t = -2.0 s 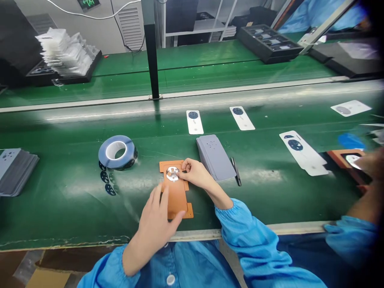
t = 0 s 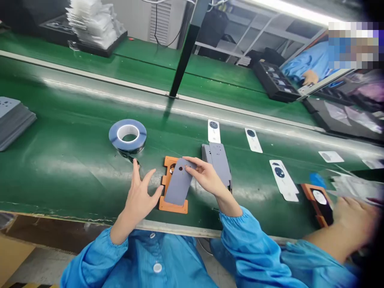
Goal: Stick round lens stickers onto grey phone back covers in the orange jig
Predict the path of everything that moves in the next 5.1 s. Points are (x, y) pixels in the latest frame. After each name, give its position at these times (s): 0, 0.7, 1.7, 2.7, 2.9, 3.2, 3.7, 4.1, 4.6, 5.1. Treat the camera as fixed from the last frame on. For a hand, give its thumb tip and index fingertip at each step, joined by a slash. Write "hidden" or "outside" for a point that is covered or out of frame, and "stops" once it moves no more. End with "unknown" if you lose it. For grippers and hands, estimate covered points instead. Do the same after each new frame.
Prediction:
phone back cover, grey and white: (180, 182) (175, 185) (176, 184) (161, 200) (164, 204) (168, 200) (169, 196) (165, 200) (169, 194) (171, 197)
round black lens sticker: (172, 168) hidden hidden (165, 180) (164, 182) (168, 182) (172, 185) (165, 184) (170, 180) (172, 182)
left hand: (159, 185)/(155, 171) (167, 210)/(171, 195) (170, 211)/(171, 193) (173, 175)/(177, 180) (172, 179)/(175, 186) (174, 197)/(174, 189) (175, 197)/(177, 191) (175, 196)/(172, 191) (172, 193)/(178, 184) (173, 192)/(178, 190)
right hand: (186, 168)/(181, 159) (180, 171)/(173, 162) (187, 169)/(184, 159) (178, 188)/(176, 174) (174, 193)/(177, 174) (176, 191)/(180, 174) (182, 188)/(180, 179) (184, 188)/(182, 176) (180, 192)/(176, 193) (182, 196)/(176, 199)

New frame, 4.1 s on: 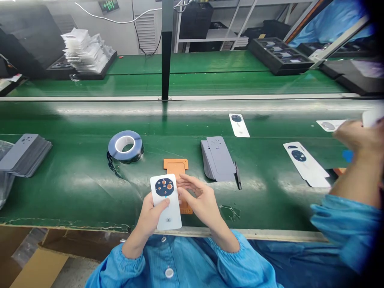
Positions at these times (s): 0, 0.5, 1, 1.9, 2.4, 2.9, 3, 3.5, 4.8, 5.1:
phone back cover, grey and white: (166, 202) (168, 197) (169, 199) (172, 198) (170, 198) (168, 200) (170, 202) (156, 197) (158, 182) (155, 184)
round black lens sticker: (164, 187) (168, 183) (169, 185) (174, 181) (171, 181) (169, 184) (170, 182) (192, 171) (173, 171) (176, 169)
left hand: (171, 197)/(170, 193) (168, 195)/(172, 185) (168, 194)/(173, 192) (172, 194)/(168, 182) (171, 196)/(173, 194) (170, 200)/(174, 202) (171, 199)/(174, 202) (155, 190)/(147, 173) (162, 174)/(163, 175) (153, 167)/(150, 167)
right hand: (178, 189)/(176, 177) (176, 193)/(172, 194) (176, 197)/(171, 201) (183, 187)/(182, 189) (175, 193)/(167, 184) (174, 194)/(165, 190) (176, 192)/(168, 190) (200, 172)/(197, 171) (178, 168)/(177, 170) (181, 166)/(181, 167)

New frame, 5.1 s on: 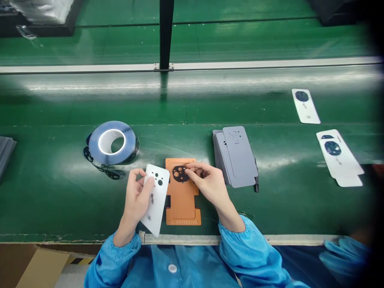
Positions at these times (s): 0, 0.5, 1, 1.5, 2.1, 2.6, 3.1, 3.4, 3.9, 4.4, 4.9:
phone back cover, grey and white: (154, 199) (168, 215) (168, 214) (167, 215) (165, 211) (176, 214) (181, 185) (182, 185) (182, 186) (172, 190) (171, 190)
round black lens sticker: (181, 173) (182, 173) (182, 173) (182, 173) (183, 175) (184, 187) hidden hidden hidden hidden (164, 178)
left hand: (151, 177)/(146, 174) (175, 195)/(173, 177) (175, 194)/(172, 178) (176, 195)/(172, 177) (163, 194)/(165, 193) (174, 208)/(183, 207) (178, 227)/(184, 210) (176, 225)/(183, 209) (176, 225)/(183, 209) (162, 216)/(158, 190) (154, 201)/(142, 179)
right hand: (187, 170)/(187, 169) (188, 171)/(186, 169) (189, 169)/(192, 171) (189, 171)/(191, 171) (195, 177)/(190, 175) (193, 206)/(188, 194) (191, 178)/(183, 171) (185, 179)/(179, 169) (176, 185)/(170, 176) (191, 214)/(181, 194) (170, 202)/(168, 179)

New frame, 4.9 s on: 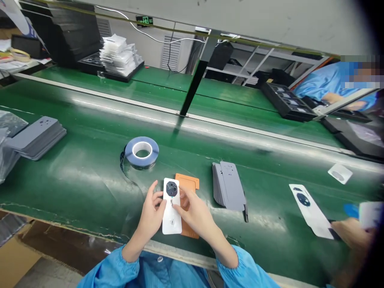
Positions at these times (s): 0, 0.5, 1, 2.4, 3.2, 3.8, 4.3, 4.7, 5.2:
phone back cover, grey and white: (172, 206) (186, 143) (190, 141) (238, 149) stops
round black lens sticker: (172, 189) (185, 135) (188, 134) (236, 143) stops
round black lens sticker: hidden hidden hidden (153, 190) (187, 187) stops
blue roll of lens stickers: (142, 152) (142, 152) (142, 154) (119, 151) stops
left hand: (167, 199)/(157, 182) (137, 186)/(128, 173) (131, 183)/(128, 172) (124, 193)/(121, 186) (180, 185)/(177, 185) (182, 185)/(178, 185) (182, 186)/(178, 185) (181, 187)/(177, 185) (178, 188)/(176, 186)
right hand: (177, 206)/(177, 188) (190, 145)/(191, 142) (191, 146)/(193, 144) (159, 188)/(157, 192) (195, 191)/(188, 184) (194, 191)/(187, 183) (196, 186)/(194, 180) (195, 187)/(193, 181) (230, 174)/(235, 159)

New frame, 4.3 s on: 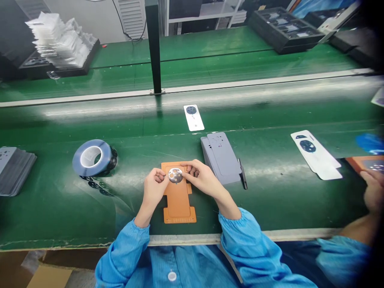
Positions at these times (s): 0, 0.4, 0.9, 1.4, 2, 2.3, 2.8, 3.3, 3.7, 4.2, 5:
phone back cover, grey and white: (224, 154) (224, 154) (223, 156) (211, 171) (176, 193) (175, 193) (176, 193) (155, 199) (156, 144) (164, 124) (178, 122)
round black lens sticker: (175, 175) (175, 175) (174, 177) (174, 177) hidden hidden hidden (154, 179) (152, 133) (162, 116) (174, 114)
blue roll of lens stickers: (94, 158) (94, 158) (94, 158) (94, 158) (94, 158) (94, 158) (94, 158) (94, 158) (94, 158) (97, 162) (99, 167)
left hand: (168, 177)/(164, 177) (168, 178)/(164, 177) (164, 180)/(163, 178) (160, 197)/(154, 179) (171, 206)/(162, 182) (171, 206)/(164, 182) (171, 205)/(162, 182) (152, 194)/(145, 181) (117, 196)/(99, 185) (101, 200)/(99, 190) (120, 192)/(125, 188)
right hand: (183, 173)/(180, 166) (182, 173)/(180, 167) (218, 147)/(221, 129) (215, 154)/(214, 135) (180, 179)/(173, 168) (170, 192)/(165, 178) (182, 188)/(181, 178) (171, 204)/(168, 188) (170, 149)/(166, 141) (169, 132)/(169, 128) (130, 208)/(124, 205)

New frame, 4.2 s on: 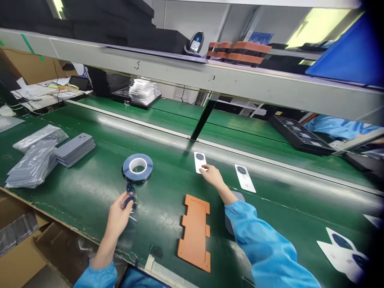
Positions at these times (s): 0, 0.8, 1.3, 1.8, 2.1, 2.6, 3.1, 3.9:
phone back cover, grey and white: (200, 163) (214, 167) stops
round black lens sticker: (200, 157) (212, 160) stops
round black lens sticker: hidden (153, 213) (156, 216) (156, 216) (157, 215) (157, 213) (164, 215) (198, 210)
blue roll of lens stickers: (138, 168) (143, 173) (144, 173) (144, 173) (144, 173) (145, 173) (144, 173) (139, 163)
left hand: (133, 200)/(130, 191) (156, 200)/(156, 199) (158, 202)/(157, 203) (159, 203)/(155, 200) (161, 200)/(155, 195) (162, 199)/(156, 195) (161, 195)/(156, 191) (189, 213)/(186, 213)
right hand: (201, 171)/(200, 168) (159, 219)/(154, 214) (159, 221)/(154, 210) (160, 224)/(156, 215) (167, 215)/(168, 219) (164, 210)/(159, 208) (168, 210)/(167, 212) (205, 211)/(204, 209)

